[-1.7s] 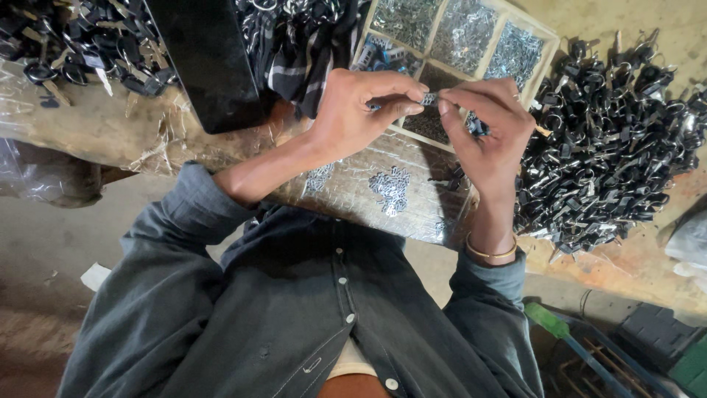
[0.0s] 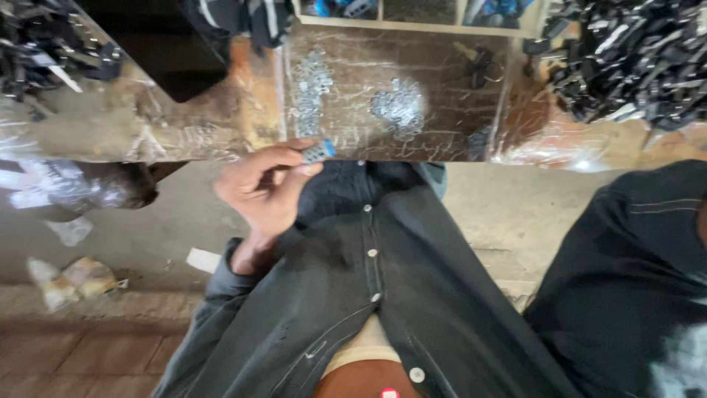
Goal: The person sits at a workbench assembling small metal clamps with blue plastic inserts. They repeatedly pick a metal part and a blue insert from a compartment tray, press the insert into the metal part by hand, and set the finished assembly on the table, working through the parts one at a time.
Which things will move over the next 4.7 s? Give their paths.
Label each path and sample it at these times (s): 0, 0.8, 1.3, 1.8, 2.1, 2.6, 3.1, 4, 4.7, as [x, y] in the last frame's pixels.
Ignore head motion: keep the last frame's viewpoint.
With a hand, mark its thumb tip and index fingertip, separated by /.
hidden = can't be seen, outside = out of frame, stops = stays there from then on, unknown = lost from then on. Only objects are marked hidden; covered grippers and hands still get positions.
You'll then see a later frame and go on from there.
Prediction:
metal lock cylinder with blue cap: [318, 151] [358, 172] [365, 166] [377, 160] [381, 157] [386, 152] [386, 153] [384, 151] [365, 150]
left hand: [309, 160]/[297, 155] [348, 182]/[337, 173] [355, 178]/[348, 165] [369, 171]/[366, 155] [373, 169]/[368, 154] [379, 167]/[376, 148] [376, 168]/[375, 154] [377, 164]/[372, 147] [357, 164]/[352, 148]

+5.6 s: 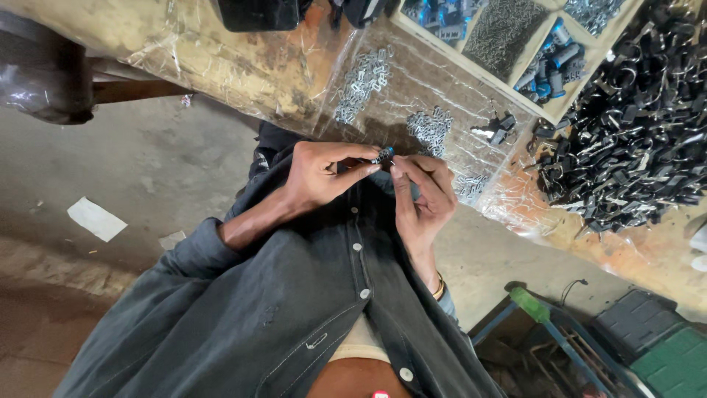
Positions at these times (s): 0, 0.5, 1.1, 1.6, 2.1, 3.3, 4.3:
metal lock cylinder with blue cap: [383, 155] [385, 155] [376, 153] [351, 143] [397, 164] [400, 177] [397, 167]
left hand: [373, 168]/[373, 150] [372, 167]/[373, 149] [363, 166]/[366, 155] [340, 156]/[337, 140] [380, 175]/[385, 158] [385, 188]/[389, 174] [383, 179]/[386, 163]
right hand: [394, 168]/[400, 158] [395, 169]/[400, 158] [381, 167]/[384, 154] [380, 167]/[386, 162] [401, 177]/[423, 170] [449, 199]/[473, 185] [404, 182]/[408, 178]

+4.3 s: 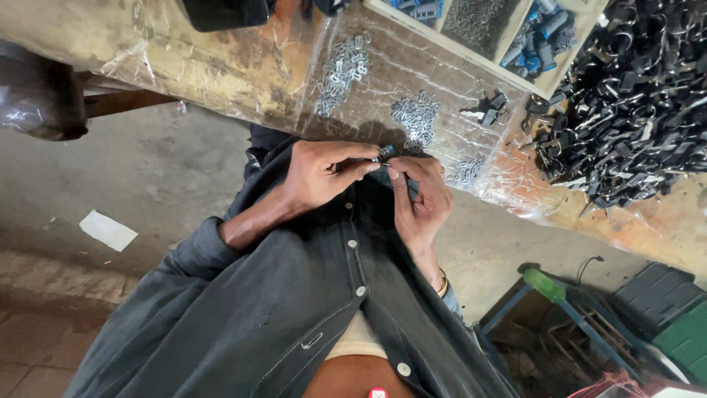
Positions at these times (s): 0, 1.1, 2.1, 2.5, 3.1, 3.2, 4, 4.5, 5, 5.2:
metal lock cylinder with blue cap: [384, 154] [370, 144] [383, 163] [382, 158] hidden hidden hidden hidden hidden hidden
bunch of black-headed keys: [487, 107] [487, 107] [507, 143] [430, 166] [597, 135] hidden hidden hidden hidden hidden
bunch of black-headed keys: hidden hidden hidden hidden hidden [569, 136] [512, 142] [500, 120] [490, 111] [490, 111]
left hand: [372, 167]/[373, 151] [358, 159]/[358, 142] [381, 171]/[388, 151] [377, 159]/[387, 146] [370, 207]/[375, 182] [374, 201]/[378, 178] [510, 38]/[516, 29] [533, 20]/[521, 9] [460, 16]/[459, 5] [464, 31]/outside
right hand: [393, 169]/[397, 165] [384, 173]/[387, 169] [481, 145]/[499, 132] [420, 173]/[435, 157] [596, 134]/[619, 114] [578, 114]/[591, 101] [512, 140]/[530, 148] [511, 101]/[528, 85] [524, 28]/[548, 17] [514, 21]/outside

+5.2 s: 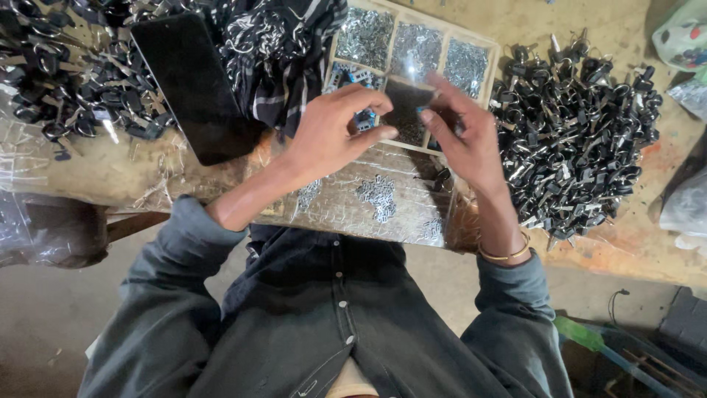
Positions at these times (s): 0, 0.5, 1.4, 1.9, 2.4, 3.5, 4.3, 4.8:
metal lock cylinder with blue cap: [423, 112] [382, 104] [396, 95] [393, 101] stops
left hand: [391, 133]/[384, 109] [378, 111]/[387, 90] [387, 107]/[391, 84] [392, 114]/[391, 92] [392, 112]/[388, 94] stops
right hand: [426, 119]/[432, 88] [389, 125]/[394, 110] [416, 101]/[414, 93] [409, 103]/[405, 89] [408, 102]/[409, 91] stops

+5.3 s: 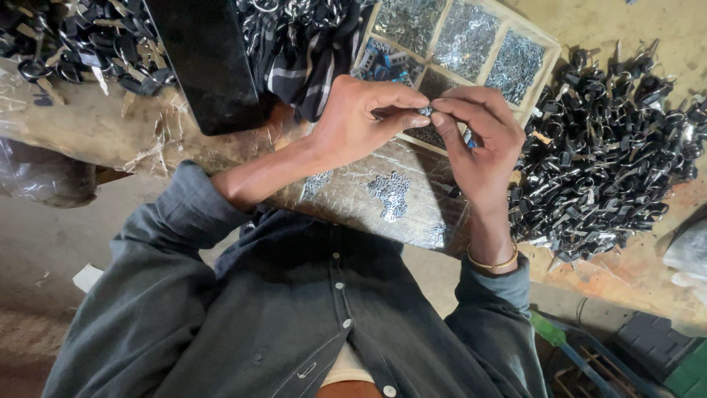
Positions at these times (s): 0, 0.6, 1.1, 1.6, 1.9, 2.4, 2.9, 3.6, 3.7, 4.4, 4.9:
left hand: [423, 120]/[424, 99] [417, 115]/[424, 95] [415, 110]/[422, 96] [416, 113]/[423, 99] [417, 117]/[422, 103] [414, 114]/[417, 101] [411, 116]/[415, 105] [414, 114]/[419, 102] [416, 114]/[420, 103] [415, 115]/[417, 104] [412, 123]/[413, 112]
right hand: [434, 114]/[440, 102] [437, 108]/[437, 99] [436, 114]/[440, 100] [462, 102]/[467, 94] [440, 113]/[441, 104] [458, 104]/[456, 88] [462, 98]/[464, 88] [451, 111]/[453, 101] [448, 111]/[451, 102] [463, 104]/[463, 88] [450, 212]/[457, 197]

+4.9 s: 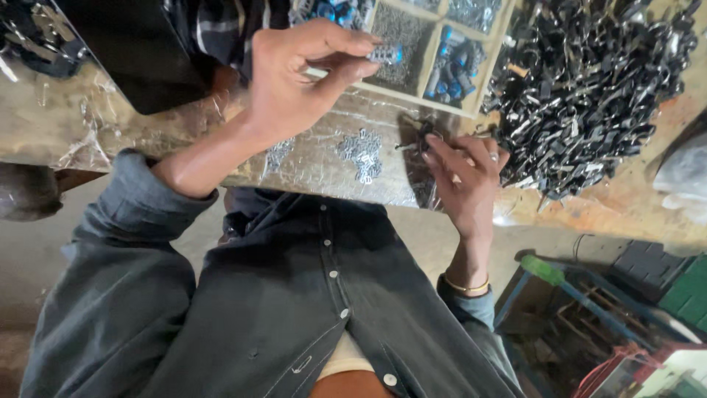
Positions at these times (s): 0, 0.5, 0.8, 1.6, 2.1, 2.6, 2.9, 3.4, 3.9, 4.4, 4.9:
metal lock cylinder with blue cap: [384, 54] [334, 185] [341, 204] [345, 195] [345, 196] [349, 201] [355, 209] [337, 193] [337, 194] [329, 193] [345, 201]
left hand: [367, 60]/[365, 45] [321, 191]/[316, 181] [332, 211]/[331, 195] [334, 206]/[336, 197] [336, 206]/[334, 193] [334, 212]/[338, 206] [345, 218]/[346, 210] [330, 205]/[327, 193] [321, 207]/[325, 200] [322, 205]/[319, 193] [329, 215]/[335, 207]
right hand: [427, 161]/[432, 143] [400, 210]/[427, 195] [401, 208]/[406, 211] [354, 207]/[354, 197] [372, 208]/[376, 205] [357, 212]/[362, 208] [403, 206]/[419, 192] [356, 207]/[358, 202] [343, 205]/[345, 198] [353, 204]/[352, 201] [351, 213]/[356, 208]

